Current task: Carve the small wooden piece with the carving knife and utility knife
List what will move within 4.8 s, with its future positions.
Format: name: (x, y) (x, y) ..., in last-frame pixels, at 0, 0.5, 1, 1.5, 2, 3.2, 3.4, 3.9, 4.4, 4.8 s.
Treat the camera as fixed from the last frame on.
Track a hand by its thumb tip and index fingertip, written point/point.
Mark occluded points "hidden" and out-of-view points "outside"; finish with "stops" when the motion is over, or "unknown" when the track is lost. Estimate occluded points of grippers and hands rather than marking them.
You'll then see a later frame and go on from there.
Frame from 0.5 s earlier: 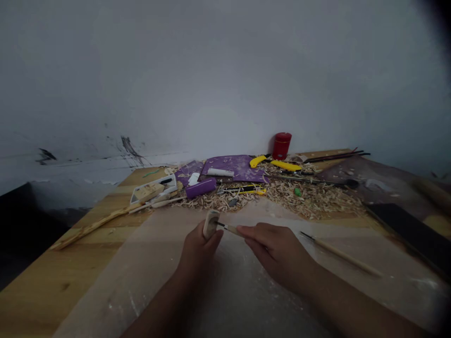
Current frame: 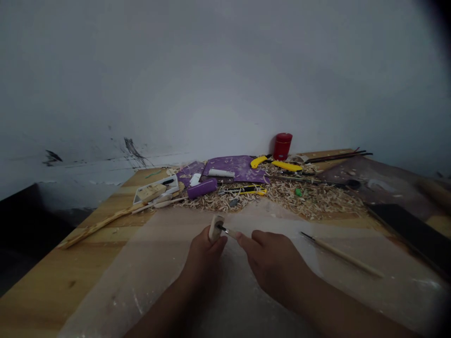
small carved wooden spoon: (215, 229) (210, 227) (207, 225) (212, 234) (210, 231) (213, 236) (213, 234) (211, 226) (195, 208) (203, 206)
short wooden-handled carving knife: (239, 237) (234, 236) (235, 230) (241, 238) (233, 240) (239, 242) (237, 241) (229, 236) (264, 204) (262, 201)
left hand: (221, 236)/(222, 236) (223, 233)/(218, 239) (216, 230)/(213, 234) (222, 239)/(217, 243) (222, 237)/(216, 244) (224, 244)/(216, 252) (223, 243)/(215, 250) (222, 235)/(218, 241) (195, 220)/(188, 202) (202, 218)/(201, 210)
right hand: (250, 250)/(235, 236) (242, 249)/(231, 236) (249, 242)/(234, 231) (252, 246)/(234, 238) (245, 253)/(232, 241) (251, 252)/(236, 247) (248, 252)/(233, 243) (242, 254)/(229, 238) (261, 210)/(257, 201) (254, 211)/(252, 206)

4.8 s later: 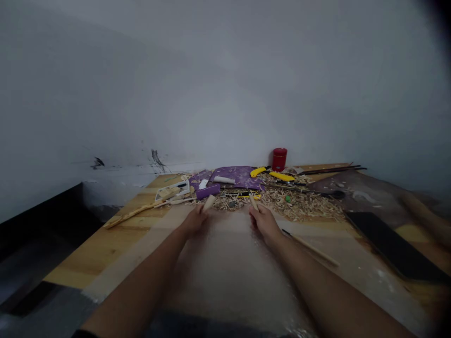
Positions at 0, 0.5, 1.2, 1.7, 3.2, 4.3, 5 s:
small carved wooden spoon: (208, 204) (210, 210) (184, 245) (219, 203) (219, 216) (215, 213) (222, 219)
short wooden-handled carving knife: (254, 203) (256, 205) (230, 232) (246, 204) (230, 221) (226, 219) (235, 221)
left hand: (207, 213)/(207, 207) (210, 221)/(209, 224) (187, 239)/(189, 239) (224, 215)/(227, 207) (224, 224)/(219, 225) (226, 218)/(220, 227) (231, 227)/(224, 233)
right hand: (247, 210)/(246, 207) (248, 206)/(246, 204) (230, 227)/(231, 228) (244, 211)/(241, 199) (240, 231)/(230, 221) (233, 230)/(226, 219) (243, 228)/(231, 222)

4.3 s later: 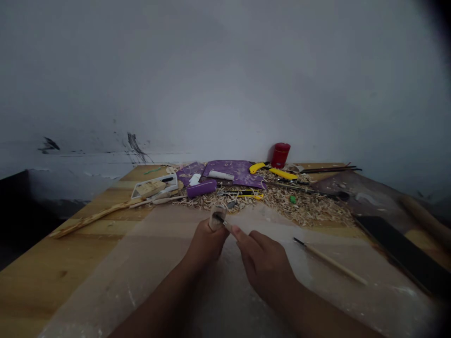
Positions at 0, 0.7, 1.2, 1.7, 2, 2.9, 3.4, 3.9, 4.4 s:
small carved wooden spoon: (216, 221) (225, 229) (217, 223) (216, 222) (222, 224) (214, 218) (222, 223) (217, 219) (215, 217)
short wooden-handled carving knife: (233, 230) (247, 235) (236, 233) (243, 231) (247, 232) (238, 227) (246, 230) (236, 229) (240, 230)
left hand: (230, 226)/(223, 241) (238, 240)/(229, 248) (231, 231)/(224, 244) (228, 226)/(221, 237) (227, 229)/(224, 236) (227, 222)/(222, 232) (228, 229)/(225, 233) (228, 225)/(224, 235) (224, 223)/(221, 228)
right hand: (243, 247)/(232, 230) (260, 245)/(243, 237) (245, 248)/(233, 232) (255, 240)/(242, 230) (256, 244)/(243, 236) (248, 239)/(236, 227) (257, 241)/(244, 232) (247, 243)/(236, 230) (251, 242)/(239, 228)

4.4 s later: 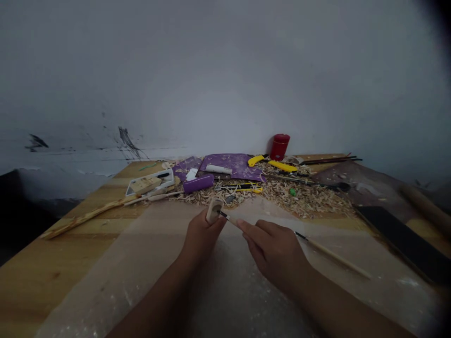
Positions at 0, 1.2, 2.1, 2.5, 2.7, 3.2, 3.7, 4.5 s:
small carved wooden spoon: (213, 212) (214, 213) (238, 231) (213, 216) (200, 218) (209, 229) (212, 231) (196, 221)
short wooden-handled carving knife: (239, 225) (234, 223) (254, 212) (242, 220) (245, 223) (235, 261) (229, 265) (218, 262)
left hand: (222, 218)/(219, 223) (224, 219)/(220, 224) (241, 246)/(244, 221) (218, 210)/(226, 218) (200, 201)/(208, 216) (214, 212)/(219, 236) (217, 214)/(220, 238) (197, 204)/(206, 221)
right hand: (250, 237)/(237, 223) (244, 239)/(236, 226) (254, 221)/(245, 215) (241, 226)/(236, 228) (248, 233)/(237, 221) (249, 265)/(231, 262) (243, 274)/(231, 276) (235, 280)/(220, 262)

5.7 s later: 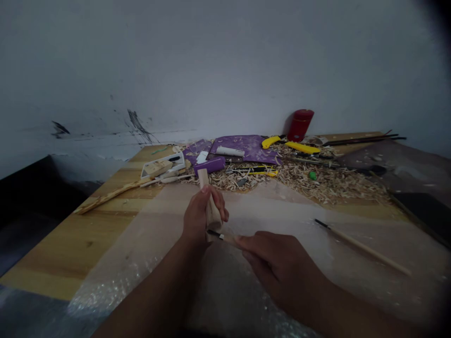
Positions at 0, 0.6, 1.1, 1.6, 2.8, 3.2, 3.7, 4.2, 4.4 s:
small carved wooden spoon: (209, 202) (205, 199) (219, 204) (220, 204) (249, 215) (257, 217) (228, 190) stops
short wooden-handled carving knife: (235, 242) (234, 237) (245, 240) (241, 243) (278, 193) (269, 199) (260, 197) (252, 199) (251, 199)
left hand: (209, 186)/(219, 206) (203, 185)/(215, 202) (226, 196)/(228, 217) (227, 194)/(228, 213) (257, 241)/(265, 223) (261, 236)/(264, 225) (240, 197)/(239, 197) (239, 196)/(237, 196) (241, 199)/(239, 199)
right hand: (252, 254)/(233, 245) (250, 248)/(233, 241) (261, 248)/(245, 245) (257, 254)/(246, 255) (270, 201)/(271, 198) (270, 208)/(266, 197) (267, 205)/(259, 197) (264, 208)/(253, 201) (262, 211)/(252, 192)

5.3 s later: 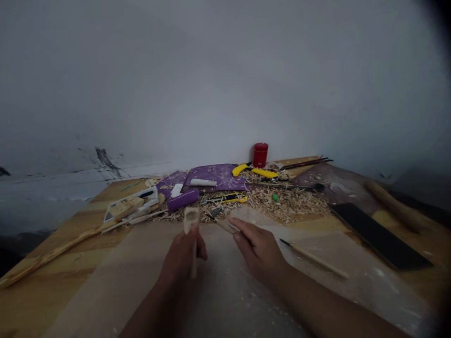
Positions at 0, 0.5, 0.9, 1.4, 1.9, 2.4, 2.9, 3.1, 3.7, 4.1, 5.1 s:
small carved wooden spoon: (192, 239) (199, 253) (208, 273) (201, 249) (198, 244) (164, 259) (144, 283) (143, 288) (137, 291) (142, 290) (214, 240)
short wooden-handled carving knife: (228, 227) (230, 230) (229, 229) (235, 237) (235, 237) (235, 237) (230, 234) (227, 232) hidden hidden (253, 249)
left hand: (199, 227)/(201, 249) (208, 236)/(210, 251) (223, 262)/(222, 271) (213, 237)/(211, 251) (205, 233)/(208, 245) (167, 244)/(173, 258) (145, 264)/(150, 274) (143, 268)/(149, 281) (137, 270)/(142, 286) (144, 269)/(147, 280) (218, 220)/(219, 212)
right hand: (237, 238)/(227, 222) (238, 238)/(228, 224) (234, 248)/(225, 232) (304, 275)/(292, 266) (314, 336)/(289, 299) outside/(288, 305) (217, 253)/(211, 241) (229, 232)/(227, 222) (215, 244)/(212, 242) (221, 229)/(220, 222) unknown

